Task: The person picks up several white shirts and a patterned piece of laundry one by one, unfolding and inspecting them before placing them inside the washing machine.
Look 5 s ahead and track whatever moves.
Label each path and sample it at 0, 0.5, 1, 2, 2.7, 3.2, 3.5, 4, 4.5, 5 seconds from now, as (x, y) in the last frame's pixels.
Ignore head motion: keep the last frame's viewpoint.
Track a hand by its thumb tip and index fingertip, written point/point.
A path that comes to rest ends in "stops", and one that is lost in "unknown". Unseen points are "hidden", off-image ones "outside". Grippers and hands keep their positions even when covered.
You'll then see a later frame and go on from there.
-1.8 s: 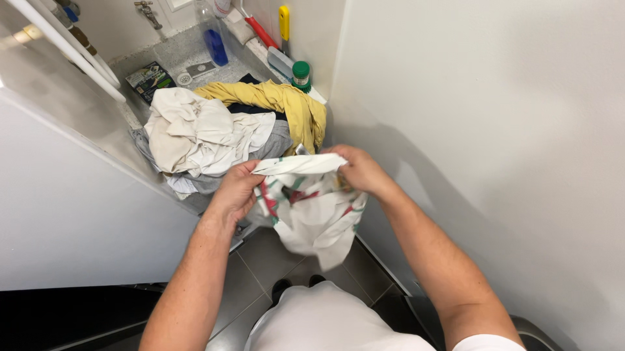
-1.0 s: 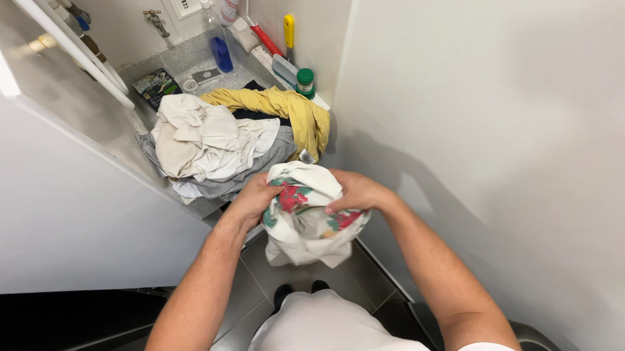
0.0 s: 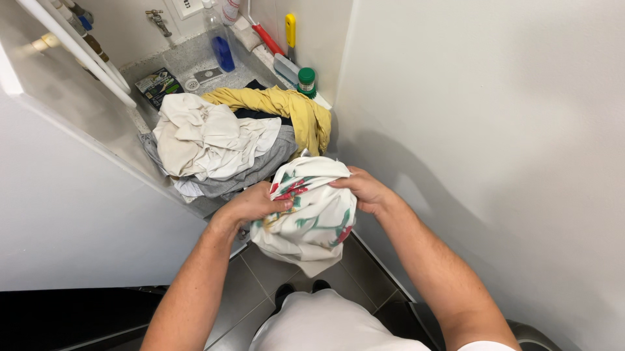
white floral-patterned cloth: (308, 213) (319, 215) (305, 214) (324, 196) (342, 211) (303, 206) (305, 201) (309, 199) (314, 179) (346, 205)
left hand: (292, 206)/(287, 207) (317, 215)/(312, 213) (303, 193)/(303, 189) (312, 192)/(306, 195) (286, 181)/(289, 191) (306, 163)/(304, 171) (298, 150)/(297, 162) (309, 145)/(310, 150) (257, 154)/(256, 149) (292, 198)/(290, 193)
right hand: (326, 183)/(325, 175) (323, 193)/(316, 175) (320, 175)/(313, 173) (314, 189)/(315, 167) (345, 179)/(357, 171) (311, 197)/(322, 180) (328, 175)/(324, 179) (306, 219)/(313, 200) (359, 178)/(373, 186) (373, 170)/(387, 185)

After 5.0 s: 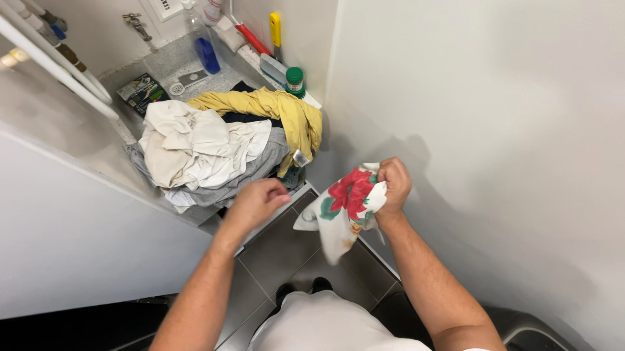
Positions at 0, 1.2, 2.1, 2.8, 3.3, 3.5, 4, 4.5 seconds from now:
white floral-patterned cloth: (345, 205) (357, 193) (372, 213) (344, 201) (360, 211) (357, 216) (346, 211) (355, 187)
left hand: (289, 201)/(287, 196) (347, 182)/(347, 186) (353, 169)/(356, 176) (346, 177)/(342, 185) (353, 178)/(343, 177) (359, 184)/(349, 177) (352, 172)/(345, 157) (342, 169)/(327, 159)
right hand: (369, 168)/(384, 183) (396, 170)/(391, 162) (406, 167)/(394, 168) (362, 174)/(368, 175) (357, 171)/(361, 172) (362, 171)/(364, 169) (357, 176)/(358, 170) (377, 153)/(373, 152)

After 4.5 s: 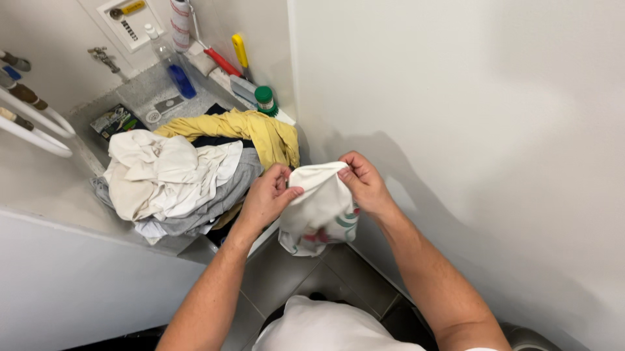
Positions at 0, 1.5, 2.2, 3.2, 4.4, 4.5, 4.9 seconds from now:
white floral-patterned cloth: (319, 208) (260, 236) (322, 225) (323, 286) (321, 282) (319, 277) (297, 256)
left hand: (304, 190)/(288, 180) (267, 192)/(277, 198) (238, 176)/(245, 163) (250, 246)/(249, 246) (296, 240)/(295, 244) (282, 230)/(281, 235) (271, 229)/(275, 233)
right hand: (339, 169)/(336, 169) (267, 259)/(286, 224) (432, 191)/(427, 180) (400, 248)/(399, 255) (320, 276)/(327, 278) (329, 267)/(331, 275) (325, 273)/(333, 284)

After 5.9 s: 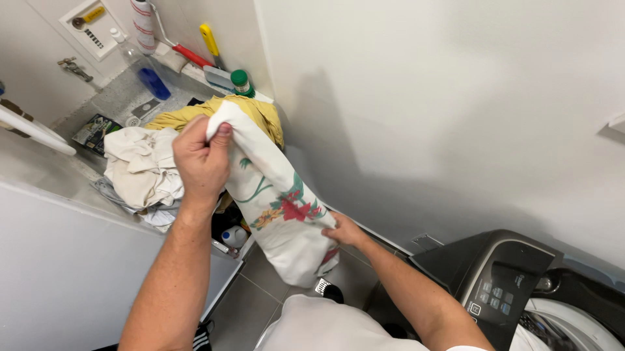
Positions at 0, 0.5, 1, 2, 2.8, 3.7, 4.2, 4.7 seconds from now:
white floral-patterned cloth: (278, 200) (306, 188) (317, 209) (308, 188) (337, 207) (300, 198) (308, 195) (336, 202)
left hand: (224, 119)/(226, 138) (273, 178)/(253, 147) (288, 181)/(295, 178) (273, 167)/(275, 182) (297, 174)/(298, 176) (236, 155)/(241, 163) (222, 166)/(221, 173) (313, 178)/(311, 170)
right hand: (318, 235)/(319, 221) (322, 183)/(333, 181) (341, 166)/(341, 161) (348, 156)/(357, 139) (349, 169)/(350, 173) (368, 181)/(361, 177) (377, 174)/(376, 182) (381, 161)/(355, 148)

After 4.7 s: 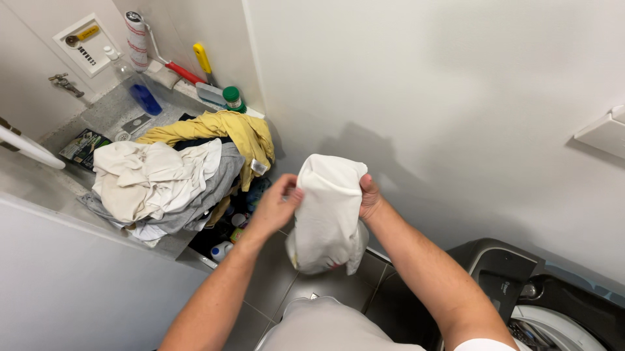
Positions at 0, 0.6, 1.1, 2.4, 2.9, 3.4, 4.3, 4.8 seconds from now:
white floral-patterned cloth: (327, 213) (325, 228) (299, 208) (283, 199) (269, 183) (334, 203) (363, 151) (456, 171)
left hand: (304, 189)/(302, 181) (301, 185)/(305, 184) (302, 182)/(309, 185) (281, 145)/(280, 150) (191, 110)/(202, 130) (345, 178)/(324, 153) (347, 203)/(350, 193) (363, 215)/(369, 204)
right hand: (370, 173)/(345, 160) (328, 186)/(320, 182) (342, 166)/(344, 157) (313, 181)/(331, 167) (346, 181)/(347, 181) (294, 156)/(299, 156) (340, 152)/(353, 137) (432, 164)/(451, 160)

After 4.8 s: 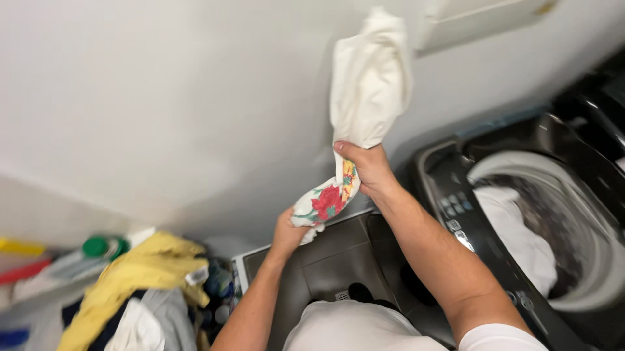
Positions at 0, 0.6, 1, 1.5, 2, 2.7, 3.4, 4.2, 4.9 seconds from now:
white floral-patterned cloth: (353, 132) (458, 208) (538, 205) (617, 210) outside (620, 197) outside outside outside
left hand: (320, 225)/(316, 211) (430, 198)/(444, 176) (512, 200)/(517, 192) (598, 192)/(591, 180) outside/(620, 157) outside (587, 196)/(598, 183) (539, 149)/(532, 143) (619, 112)/outside
right hand: (335, 146)/(344, 129) (461, 239)/(483, 224) (548, 227)/(569, 224) outside (619, 233)/outside outside outside outside outside

